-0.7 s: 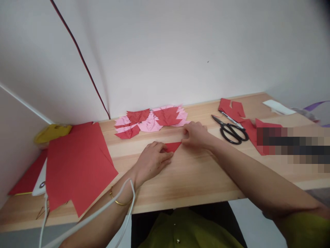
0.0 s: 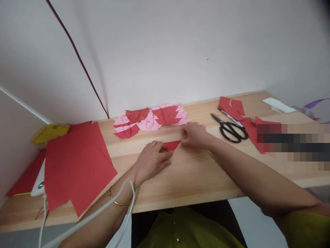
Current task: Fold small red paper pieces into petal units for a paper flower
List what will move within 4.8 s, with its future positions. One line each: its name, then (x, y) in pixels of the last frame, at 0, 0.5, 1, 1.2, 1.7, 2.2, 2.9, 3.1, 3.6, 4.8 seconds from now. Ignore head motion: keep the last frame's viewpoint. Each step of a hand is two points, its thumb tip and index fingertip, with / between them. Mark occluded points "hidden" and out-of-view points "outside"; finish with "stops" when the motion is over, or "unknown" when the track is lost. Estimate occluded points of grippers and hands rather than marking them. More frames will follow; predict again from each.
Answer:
right hand: (182, 142)/(184, 138) (178, 142)/(178, 142) (175, 151)/(176, 150) (175, 152)/(176, 151) (175, 152)/(176, 150) (174, 150)/(175, 149) (173, 151)/(175, 150) (174, 152)/(175, 150) (174, 152)/(174, 150) (175, 150)/(175, 144)

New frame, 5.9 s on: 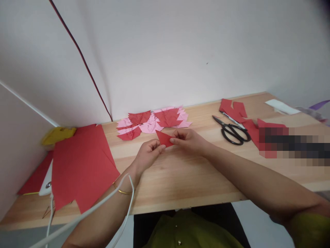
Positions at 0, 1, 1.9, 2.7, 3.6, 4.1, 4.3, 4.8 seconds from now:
small folded red paper piece: (165, 139) (167, 146) (162, 144) (168, 145) (171, 140) (166, 149) (166, 148) (167, 151)
left hand: (166, 145)/(162, 150) (161, 142)/(160, 145) (156, 143)/(156, 148) (164, 147)/(167, 147) (160, 142)/(160, 137) (163, 144)/(163, 146) (164, 145)/(165, 146) (163, 150)/(163, 152)
right hand: (171, 140)/(177, 142) (171, 145)/(170, 141) (182, 137)/(183, 138) (170, 145)/(170, 144) (176, 131)/(179, 134) (170, 147)/(173, 148) (168, 150)/(171, 150) (172, 142)/(175, 145)

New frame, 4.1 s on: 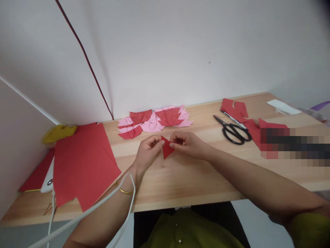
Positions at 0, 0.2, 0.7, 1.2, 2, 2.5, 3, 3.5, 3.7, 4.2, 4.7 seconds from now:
small folded red paper piece: (167, 147) (167, 147) (169, 150) (170, 141) (169, 147) (168, 141) (170, 138) (169, 137) (167, 139) (165, 138) (172, 149)
left hand: (164, 142)/(164, 144) (166, 144)/(166, 144) (164, 148)/(164, 150) (158, 144)/(157, 146) (163, 149)/(165, 152) (154, 146)/(154, 148) (159, 142)/(158, 145) (164, 140)/(161, 143) (162, 140)/(160, 143) (160, 138)/(158, 141) (167, 146)/(166, 150)
right hand: (171, 146)/(174, 147) (170, 148)/(172, 148) (173, 141)/(176, 143) (178, 130)/(182, 134) (175, 145)/(173, 147) (188, 132)/(185, 135) (174, 142)/(173, 142) (173, 140)/(174, 141) (173, 139)/(173, 139) (175, 142)/(170, 132) (172, 150)/(164, 136)

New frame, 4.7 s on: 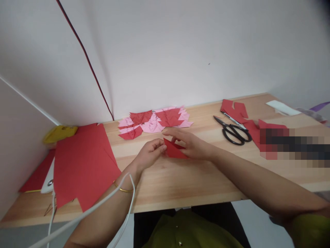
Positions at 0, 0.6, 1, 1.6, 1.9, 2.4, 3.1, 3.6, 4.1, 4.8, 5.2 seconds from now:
small folded red paper piece: (173, 149) (166, 146) (164, 146) (166, 136) (162, 139) (162, 140) (163, 140) (165, 141) (165, 143) stops
left hand: (168, 147)/(167, 151) (165, 144)/(167, 144) (163, 142)/(162, 145) (153, 138)/(166, 137) (165, 140)/(163, 135) (166, 143)/(169, 139) (166, 142)/(167, 139) (163, 142)/(170, 142) (165, 143)/(169, 149) (168, 145)/(166, 155) (167, 144)/(167, 151)
right hand: (173, 151)/(164, 136) (172, 145)/(181, 149) (177, 142)/(169, 133) (177, 140)/(170, 138) (169, 145)/(165, 142) (169, 145)/(169, 147) (169, 148)/(168, 149) (170, 141)/(175, 145) (171, 140)/(175, 140) (176, 143)/(174, 144) (172, 147)/(177, 149)

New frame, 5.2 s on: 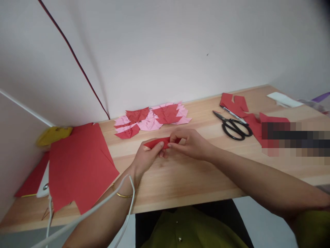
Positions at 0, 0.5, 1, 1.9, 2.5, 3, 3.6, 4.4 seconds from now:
small folded red paper piece: (163, 143) (164, 144) (165, 144) (165, 144) (163, 142) (163, 141) (171, 149) (174, 149)
left hand: (165, 142)/(165, 150) (164, 143)/(167, 148) (166, 143)/(167, 149) (169, 149)/(168, 154) (172, 150)/(171, 150) (172, 151)/(172, 151) (166, 149)/(170, 147) (171, 159)/(169, 162)
right hand: (170, 145)/(175, 147) (172, 144)/(176, 148) (172, 145)/(174, 144) (172, 143)/(174, 147) (168, 141)/(172, 145) (168, 140)/(171, 144) (174, 144)/(176, 147) (178, 143)/(176, 144)

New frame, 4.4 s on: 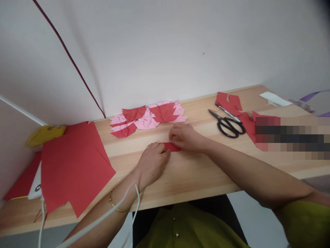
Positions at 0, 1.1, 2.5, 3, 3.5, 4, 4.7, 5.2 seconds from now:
small folded red paper piece: (171, 147) (168, 146) (161, 150) (162, 146) (161, 141) (162, 140) stops
left hand: (168, 157)/(167, 160) (168, 157)/(164, 160) (159, 152)/(155, 152) (165, 145)/(160, 145) (163, 142)/(161, 144) (162, 142)/(159, 140) (160, 141)/(159, 137) (158, 141)/(160, 139)
right hand: (175, 142)/(173, 142) (174, 149)/(183, 150) (178, 146)/(180, 146) (166, 143)/(165, 145) (166, 142)/(170, 145) (167, 141)/(169, 140) (167, 141)/(163, 139) (166, 138)/(164, 140)

